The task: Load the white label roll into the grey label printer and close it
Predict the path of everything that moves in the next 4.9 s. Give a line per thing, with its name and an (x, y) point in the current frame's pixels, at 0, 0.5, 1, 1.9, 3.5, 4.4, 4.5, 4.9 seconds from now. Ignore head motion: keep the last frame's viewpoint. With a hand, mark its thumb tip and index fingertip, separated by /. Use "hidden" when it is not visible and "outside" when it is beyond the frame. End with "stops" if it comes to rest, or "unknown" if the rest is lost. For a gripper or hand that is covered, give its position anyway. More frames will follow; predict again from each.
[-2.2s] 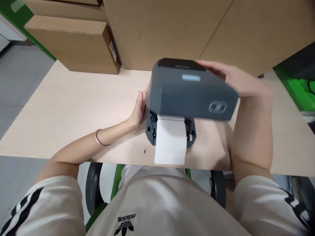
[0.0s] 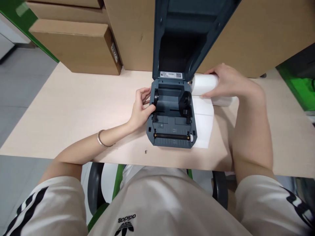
large white label roll: (205, 85) (199, 91) stops
small white label roll: (222, 101) (222, 101) (220, 100) (178, 108) (172, 104) (170, 109) stops
right hand: (200, 97)/(202, 83) (208, 89)/(210, 82) (215, 98)/(216, 96) (178, 105)/(179, 112) (190, 111)/(174, 107) unknown

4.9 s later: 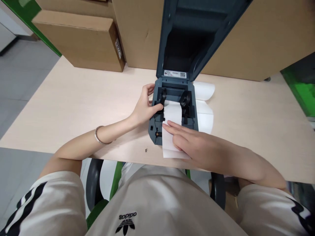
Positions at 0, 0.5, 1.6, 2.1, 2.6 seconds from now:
grey label printer's hinged lid: (193, 34) (193, 34) (184, 104) (178, 109) (199, 84)
small white label roll: (173, 110) (172, 151) stops
left hand: (160, 108)/(156, 86) (157, 96)/(154, 84) unknown
right hand: (175, 154)/(172, 154) (216, 105)/(211, 104) (189, 108)/(180, 80) (182, 131)/(172, 88) (211, 103)/(207, 60)

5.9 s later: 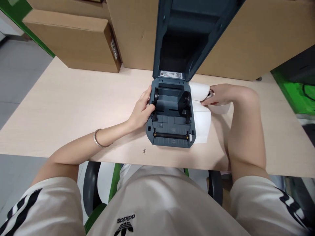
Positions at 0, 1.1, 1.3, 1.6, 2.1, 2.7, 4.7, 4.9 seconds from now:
grey label printer's hinged lid: (188, 33) (188, 33) (188, 33) (188, 33) (188, 33) (188, 33) (177, 107) (175, 109)
large white label roll: (199, 92) (199, 91) (196, 90) (223, 96) (176, 93) (170, 101) (171, 156) (171, 156)
left hand: (154, 106)/(153, 84) (154, 106)/(153, 84) (154, 106)/(154, 84) (153, 106)/(154, 84) (154, 106)/(154, 84) (154, 106)/(155, 85) (150, 96)/(150, 78) (152, 102)/(153, 79)

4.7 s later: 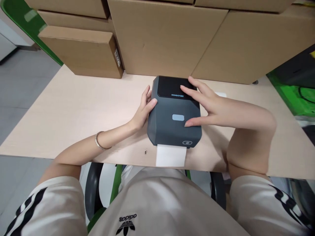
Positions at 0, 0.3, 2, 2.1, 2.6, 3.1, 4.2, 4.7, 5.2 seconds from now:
grey label printer's hinged lid: (176, 109) (174, 111) hidden (187, 42) (183, 45) stops
large white label roll: (171, 155) (171, 155) (171, 155) (171, 155) (170, 104) (178, 95) (197, 96) stops
small white label roll: (221, 95) (221, 95) (221, 95) (221, 95) (221, 95) (221, 95) (221, 95) (212, 99) (232, 80)
left hand: (150, 100)/(150, 83) (152, 105)/(153, 83) (158, 112)/(153, 89) (157, 112)/(153, 89) stops

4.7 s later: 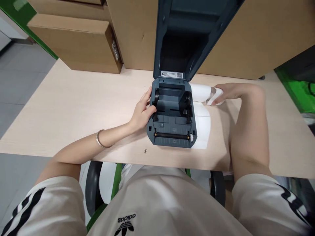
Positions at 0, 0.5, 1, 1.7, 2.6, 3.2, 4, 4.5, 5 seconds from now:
grey label printer's hinged lid: (188, 33) (188, 33) (188, 33) (188, 33) (188, 33) (188, 33) (191, 27) (202, 29) (178, 107)
small white label roll: (216, 96) (239, 76) (170, 102) (168, 113) stops
left hand: (155, 108)/(153, 85) (156, 108)/(154, 85) (155, 109)/(154, 85) (157, 110)/(155, 84) (161, 110)/(156, 84) (160, 109)/(155, 84) (165, 109)/(156, 84) (143, 86)/(153, 80) unknown
right hand: (211, 102)/(210, 97) (225, 85)/(241, 80) (171, 107)/(170, 101) (176, 142)/(166, 147) (163, 161)/(164, 163) (163, 162)/(164, 151) (198, 61)/(211, 40) (225, 38)/(195, 33) (188, 123)/(177, 98)

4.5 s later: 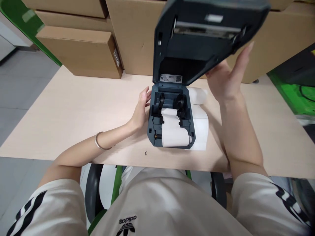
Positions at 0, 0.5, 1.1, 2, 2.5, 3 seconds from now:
grey label printer's hinged lid: (197, 39) (177, 110) (176, 111) (176, 111) (183, 80) (193, 39)
small white label roll: (170, 116) (170, 116) (171, 154) (171, 115) stops
right hand: (217, 48)/(190, 43) (186, 125)/(176, 101) (164, 170)/(180, 173) unknown

